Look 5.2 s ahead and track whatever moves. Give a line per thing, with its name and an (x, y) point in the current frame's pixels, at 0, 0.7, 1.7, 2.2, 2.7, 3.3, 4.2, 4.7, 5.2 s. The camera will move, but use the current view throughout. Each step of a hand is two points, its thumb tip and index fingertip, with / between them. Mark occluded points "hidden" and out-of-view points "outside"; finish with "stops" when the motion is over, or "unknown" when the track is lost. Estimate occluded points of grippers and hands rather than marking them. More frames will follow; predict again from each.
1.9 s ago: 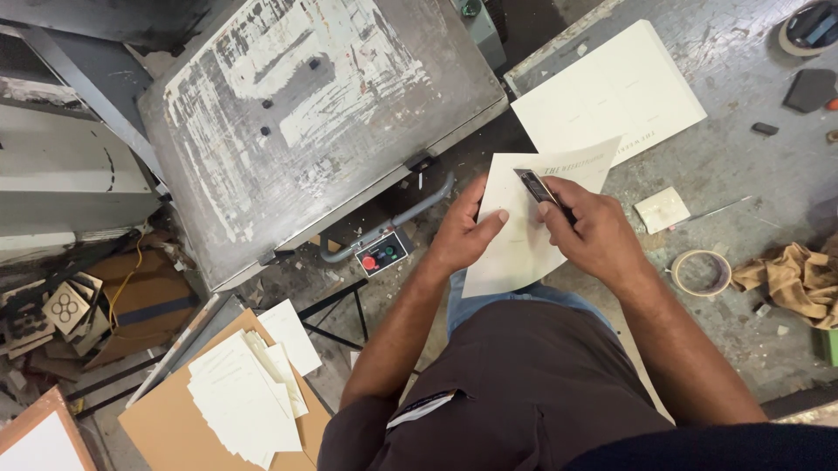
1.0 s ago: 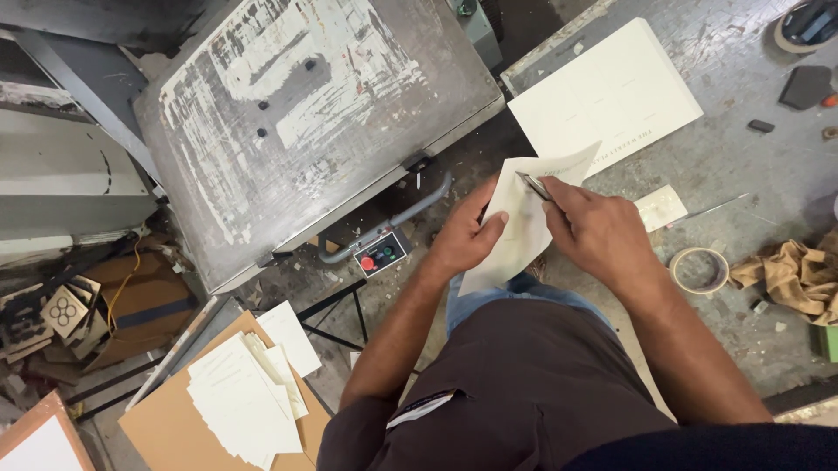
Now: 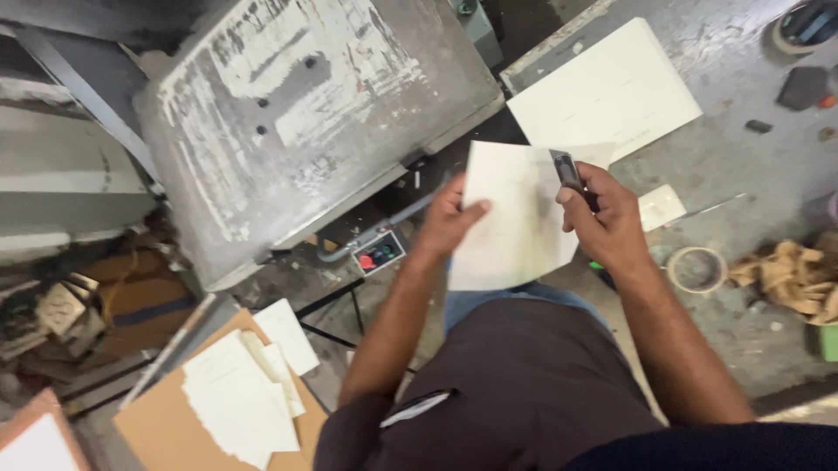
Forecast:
cream weekly planner sheet: (516, 216) (502, 213) (510, 234) (470, 199) (408, 200) (326, 275) (270, 429) (261, 450) (261, 450)
green utility knife: (576, 196) (696, 305) (740, 346) stops
left hand: (489, 206)/(492, 178) (447, 212)/(445, 193) (487, 221)/(498, 201) (375, 205)/(388, 184) (412, 232)/(409, 213) (347, 290)/(338, 272) (309, 424)/(309, 430) (369, 367)/(370, 361) (395, 367)/(400, 369)
right hand: (558, 194)/(556, 171) (676, 311)/(699, 302) (576, 219)/(590, 163) (555, 177)/(548, 166) (490, 166)/(481, 156) (396, 219)/(391, 212) (360, 274)/(359, 261) (462, 251)/(458, 241) (477, 246)/(467, 240)

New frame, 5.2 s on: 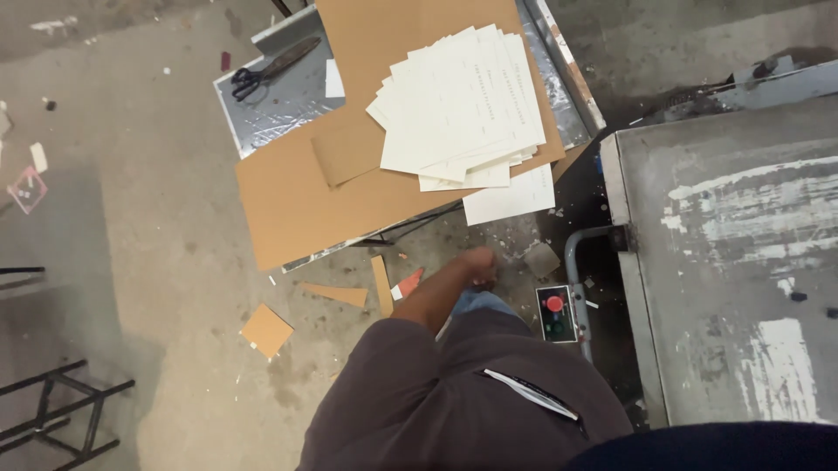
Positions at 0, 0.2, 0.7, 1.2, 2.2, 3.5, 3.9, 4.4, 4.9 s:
left hand: (489, 278)/(484, 281) (485, 291)/(477, 287) (506, 280)/(501, 283) (547, 302)/(544, 300) (537, 274)/(534, 272) (539, 275)/(537, 274) (542, 283)/(538, 281) (520, 289)/(519, 287) (568, 324)/(561, 320)
right hand: (634, 466)/(629, 438) (624, 435)/(617, 408) (682, 415)/(690, 406) outside outside outside outside outside outside

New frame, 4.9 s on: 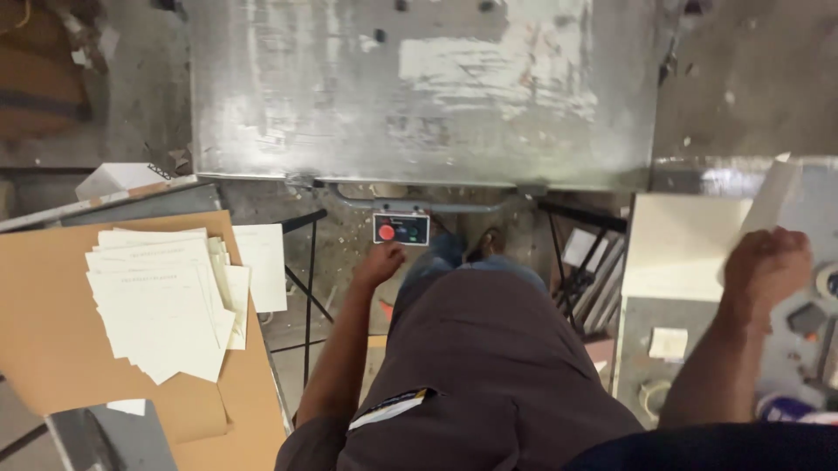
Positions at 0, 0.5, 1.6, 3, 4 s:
cream weekly planner sheet: (765, 220) (484, 99) (461, 85) (465, 88) (480, 108)
left hand: (404, 254)/(403, 255) (472, 175)/(478, 168) (429, 146)/(438, 146) (415, 156)/(402, 132) (410, 244)/(414, 239)
right hand: (769, 240)/(756, 246) (497, 170)/(492, 157) (505, 95)/(516, 85) (505, 76)/(512, 66) (508, 91)/(537, 54)

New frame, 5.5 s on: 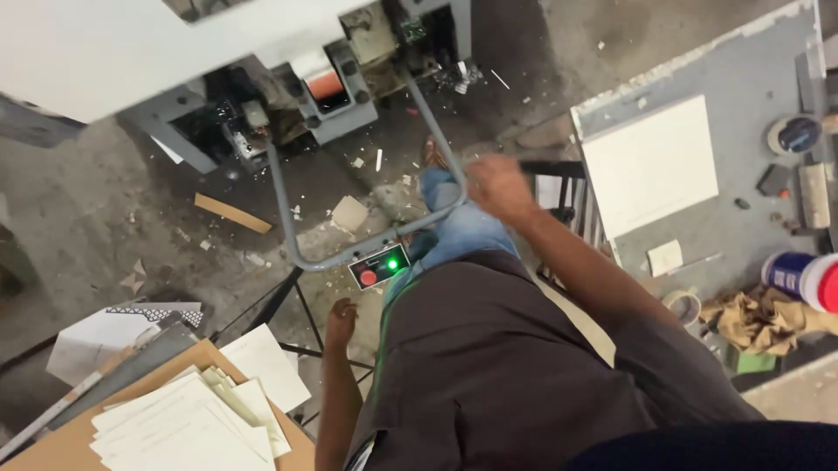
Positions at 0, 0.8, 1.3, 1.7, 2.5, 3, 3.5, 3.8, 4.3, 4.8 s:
cream weekly planner sheet: (385, 132) (385, 132) (385, 132) (385, 132) (388, 115) (382, 116) (370, 114) (371, 121) (372, 141) (385, 157)
cream weekly planner sheet: (651, 165) (677, 164) (686, 168) (683, 161) (690, 158) (689, 157) (684, 149) (691, 146) (679, 142) (682, 144)
left hand: (355, 306)/(353, 295) (364, 298)/(364, 286) (385, 268)/(385, 258) (355, 198)/(341, 190) (358, 173)/(359, 185) (348, 164)/(353, 172) (399, 182)/(367, 149) (376, 139)/(351, 111) (338, 101)/(333, 79) (359, 113)/(353, 94)
right hand: (473, 188)/(468, 164) (623, 199)/(637, 174) (631, 201)/(640, 175) (639, 192)/(662, 166) (638, 184)/(666, 160) (636, 184)/(665, 158) (629, 178)/(657, 152) (628, 179)/(654, 152) (620, 184)/(643, 153) (622, 185)/(646, 158)

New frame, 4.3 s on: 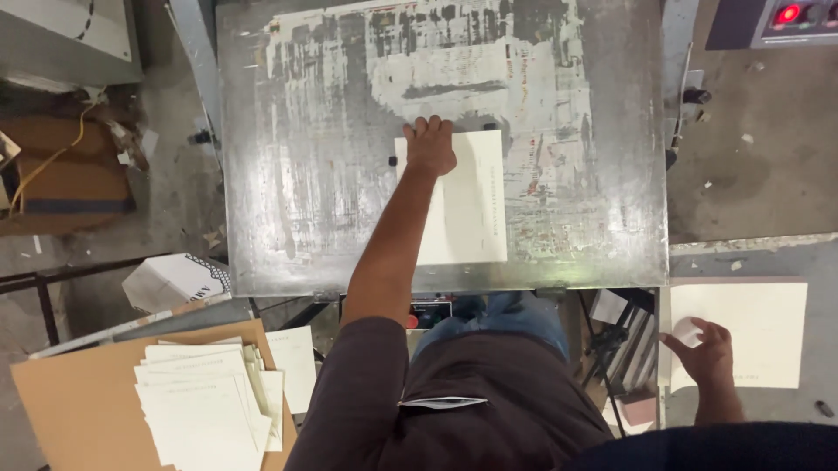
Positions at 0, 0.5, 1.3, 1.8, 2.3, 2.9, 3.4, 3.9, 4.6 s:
cream weekly planner sheet: (453, 198) (461, 221) (418, 253) (169, 360) (164, 395) stops
cream weekly planner sheet: (737, 334) (740, 336) hidden hidden hidden (742, 361) (488, 203) (457, 220) (451, 209)
left hand: (441, 151)/(445, 129) (457, 172)/(460, 153) (391, 288)/(401, 283) (210, 369)/(211, 369) (217, 412)/(224, 406) (229, 393)/(235, 395) (397, 251)/(413, 250) (417, 257)/(423, 248) (384, 212)/(341, 177)

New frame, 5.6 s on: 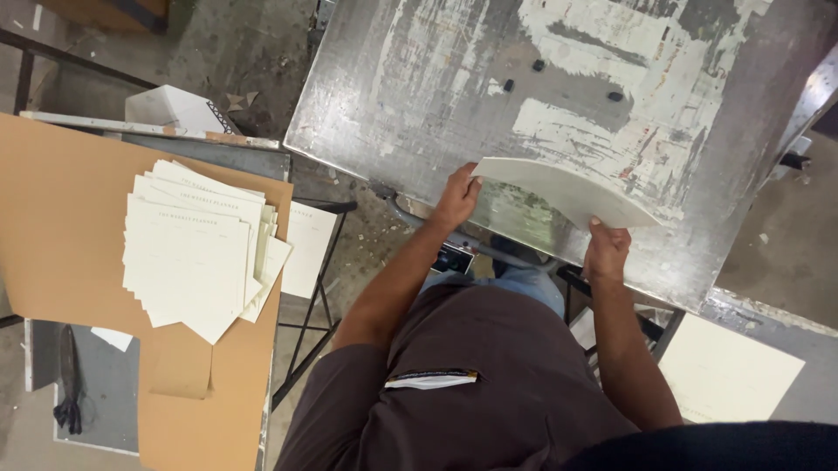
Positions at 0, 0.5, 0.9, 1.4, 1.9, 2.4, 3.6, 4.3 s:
cream weekly planner sheet: (566, 191) (545, 191) (548, 194) (550, 158) (543, 148) (545, 149) (540, 152) (556, 159)
left hand: (481, 177)/(485, 169) (479, 153)/(490, 145) (519, 127)/(530, 108) (486, 181)/(484, 179) (480, 183)/(478, 167) (480, 197)/(479, 165) (477, 197)/(474, 166) (455, 278)/(456, 265)
right hand: (594, 223)/(602, 217) (622, 230)/(621, 215) (590, 239)/(586, 232) (578, 212)/(575, 206) (578, 193)/(586, 176) (583, 182)/(589, 165) (581, 146)/(601, 138) (606, 147)/(609, 134)

